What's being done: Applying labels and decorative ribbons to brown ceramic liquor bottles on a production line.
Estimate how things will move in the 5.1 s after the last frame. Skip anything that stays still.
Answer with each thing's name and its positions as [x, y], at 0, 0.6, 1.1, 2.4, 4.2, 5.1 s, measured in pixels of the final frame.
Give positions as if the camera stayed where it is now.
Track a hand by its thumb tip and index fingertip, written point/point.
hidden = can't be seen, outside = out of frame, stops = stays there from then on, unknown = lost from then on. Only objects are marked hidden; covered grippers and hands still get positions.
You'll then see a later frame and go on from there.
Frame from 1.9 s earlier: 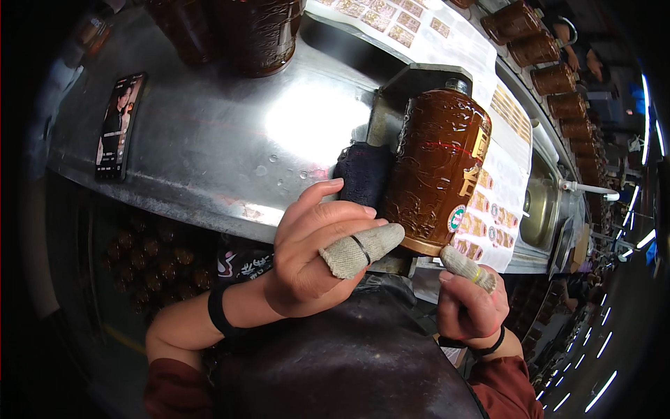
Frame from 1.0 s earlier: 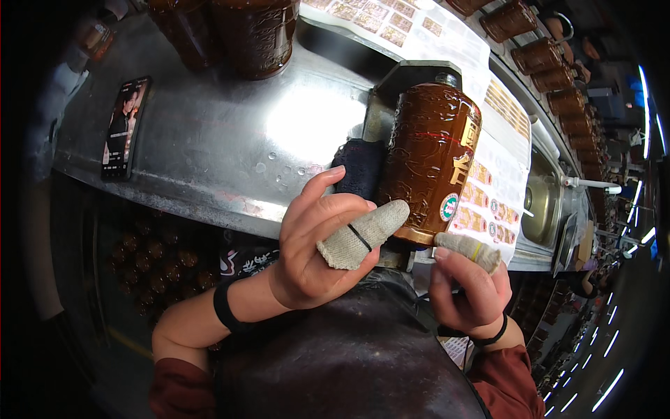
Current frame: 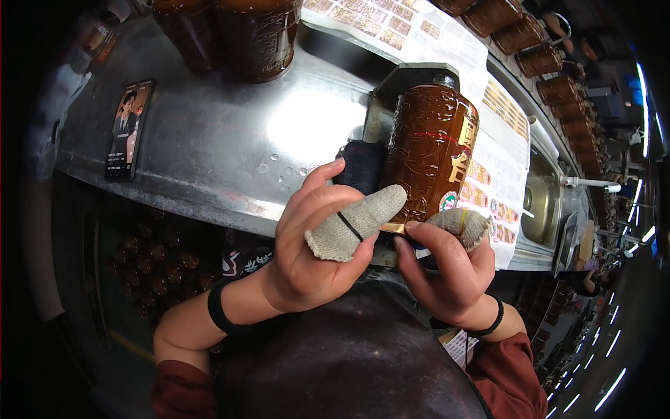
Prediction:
gold ribbon strip: [394, 227] [396, 227] [403, 230] [409, 233] [405, 231] [422, 226]
left hand: [361, 230]/[383, 205] [363, 231]/[386, 209] [356, 225]/[378, 195] [381, 226]/[367, 160] [366, 227]/[377, 199] [385, 203]/[403, 156]
right hand: [406, 243]/[415, 226] [411, 235]/[419, 224] [429, 244]/[436, 237] [431, 243]/[444, 233] [426, 241]/[440, 236] [426, 235]/[434, 234]

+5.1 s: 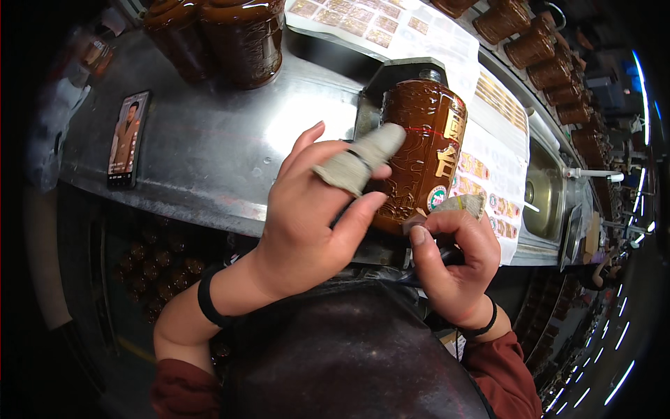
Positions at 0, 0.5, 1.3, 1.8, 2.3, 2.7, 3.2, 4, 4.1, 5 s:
gold ribbon strip: [412, 223] [415, 222] [417, 216] [418, 214] [416, 214] [420, 213] [423, 213] [417, 221] [415, 227] [413, 226]
left hand: [372, 201]/[385, 153] [383, 236]/[354, 150] [397, 227]/[368, 144] [398, 226]/[372, 145] [401, 227]/[373, 142] [401, 228]/[373, 145] [398, 225]/[374, 137] [394, 234]/[388, 165] [384, 224]/[391, 150] [396, 219]/[403, 182]
right hand: [416, 232]/[424, 231] [420, 230]/[429, 229] [425, 234]/[422, 226] [418, 231]/[422, 225] [419, 231]/[421, 227] [418, 229]/[423, 229] [424, 224]/[425, 228] [425, 224]/[423, 230] [428, 224]/[425, 230] [418, 231]/[426, 226]

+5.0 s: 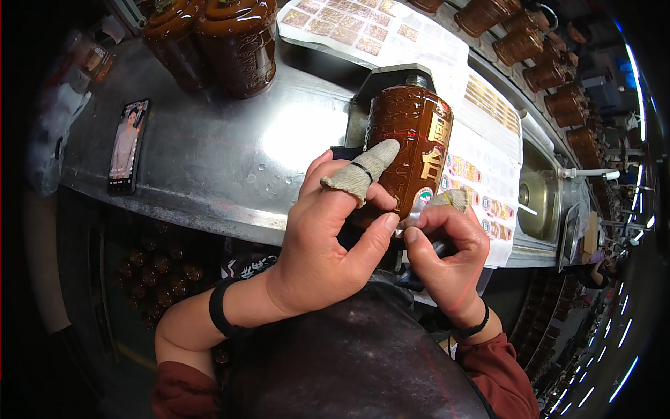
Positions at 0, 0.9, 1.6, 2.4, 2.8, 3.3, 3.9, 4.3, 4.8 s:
gold ribbon strip: [402, 227] [372, 230] [405, 234] [366, 225] [400, 234] [374, 228] [391, 236] [379, 228] [392, 231]
left hand: [384, 221]/[390, 185] [337, 220]/[353, 156] [384, 229]/[357, 152] [346, 217]/[344, 160] [331, 217]/[335, 163] [391, 243]/[361, 155] [356, 217]/[359, 164] [357, 281]/[370, 231] [351, 272]/[356, 227]
right hand: [408, 233]/[415, 227] [402, 232]/[408, 227] [416, 264]/[425, 250] [393, 265]/[382, 256] [381, 274]/[365, 262] [411, 278]/[408, 268] [415, 276]/[412, 270] [413, 275]/[409, 268] [411, 271]/[406, 263]

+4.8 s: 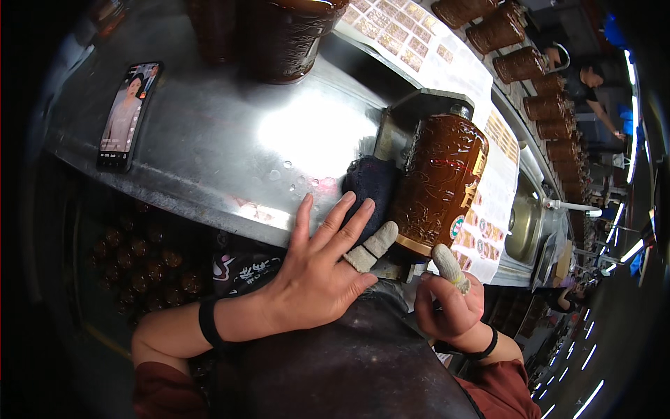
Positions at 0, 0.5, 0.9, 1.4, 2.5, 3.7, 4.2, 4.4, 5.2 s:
brown ceramic liquor bottle: [440, 182] [438, 183] [435, 183] [425, 179] [435, 180] [427, 178] [435, 182] stops
gold ribbon strip: [415, 247] [425, 249] [404, 243] [393, 238] [436, 246] [404, 245] [438, 256] [433, 254] [422, 251]
left hand: [371, 283]/[381, 240] [384, 294]/[401, 247] [365, 281]/[378, 231] [363, 272]/[382, 226] [400, 274]/[437, 246] [367, 263]/[374, 201] [406, 243]/[394, 169] [408, 242]/[396, 171] [390, 242]/[416, 197]
right hand: [425, 285]/[427, 278] [423, 285]/[429, 275] [421, 282]/[427, 272] [397, 282]/[409, 268] [402, 279]/[416, 268] [433, 258]/[441, 247] [463, 267]/[475, 266] [455, 263]/[466, 261] [445, 266]/[450, 251]

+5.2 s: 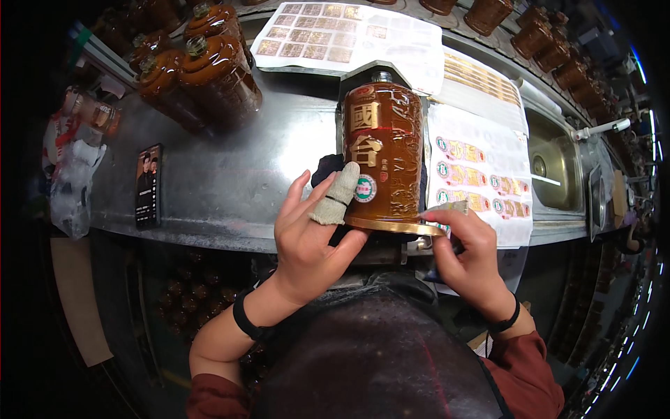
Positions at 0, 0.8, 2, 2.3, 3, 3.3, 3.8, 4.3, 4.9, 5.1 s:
gold ribbon strip: [396, 226] [410, 227] [434, 222] [400, 224] [402, 225] [411, 222] [411, 224] [395, 227] stops
small dark blue scraper: [433, 275] [485, 280] [465, 266] [462, 269] [466, 270] [463, 266] [454, 266] stops
left hand: [360, 226]/[355, 176] [351, 254]/[353, 217] [399, 233]/[426, 202] [377, 217]/[385, 160] [358, 249]/[361, 217] [370, 247]/[381, 219] [387, 220]/[402, 178] [354, 251]/[352, 211] [396, 231]/[422, 207] [386, 227]/[384, 172]
right hand: [437, 236]/[435, 219] [460, 233]/[463, 233] [440, 221]/[441, 225] [436, 226]/[438, 228] [448, 224]/[450, 228] [442, 221]/[443, 225] [431, 220]/[432, 223] [437, 222]/[439, 227] [430, 214]/[429, 219] [427, 221]/[427, 226]

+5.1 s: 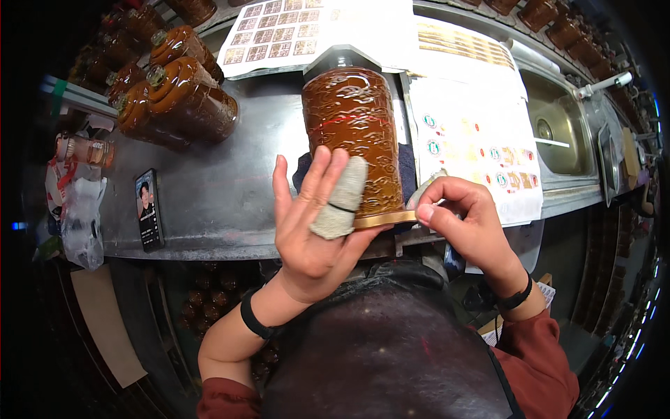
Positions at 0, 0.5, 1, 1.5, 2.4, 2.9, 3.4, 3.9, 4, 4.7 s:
small dark blue scraper: [453, 259] [458, 257] [452, 257] [454, 262] [452, 265] [451, 256] [447, 259] [450, 260] [450, 261] [442, 268]
left hand: [375, 221]/[358, 165] [354, 247]/[347, 211] [391, 217]/[405, 180] [346, 249]/[336, 210] [368, 231]/[337, 170] [359, 241]/[360, 213] [359, 217]/[348, 167] [344, 249]/[334, 210] [349, 247]/[341, 211] [339, 238]/[327, 197]
right hand: [419, 210]/[420, 215] [424, 209]/[427, 213] [422, 205]/[423, 208] [423, 213]/[426, 215] [422, 218]/[424, 220] [420, 210]/[422, 212] [417, 211]/[416, 215] [419, 211]/[422, 216] [420, 211]/[422, 215] [433, 214]/[438, 203]

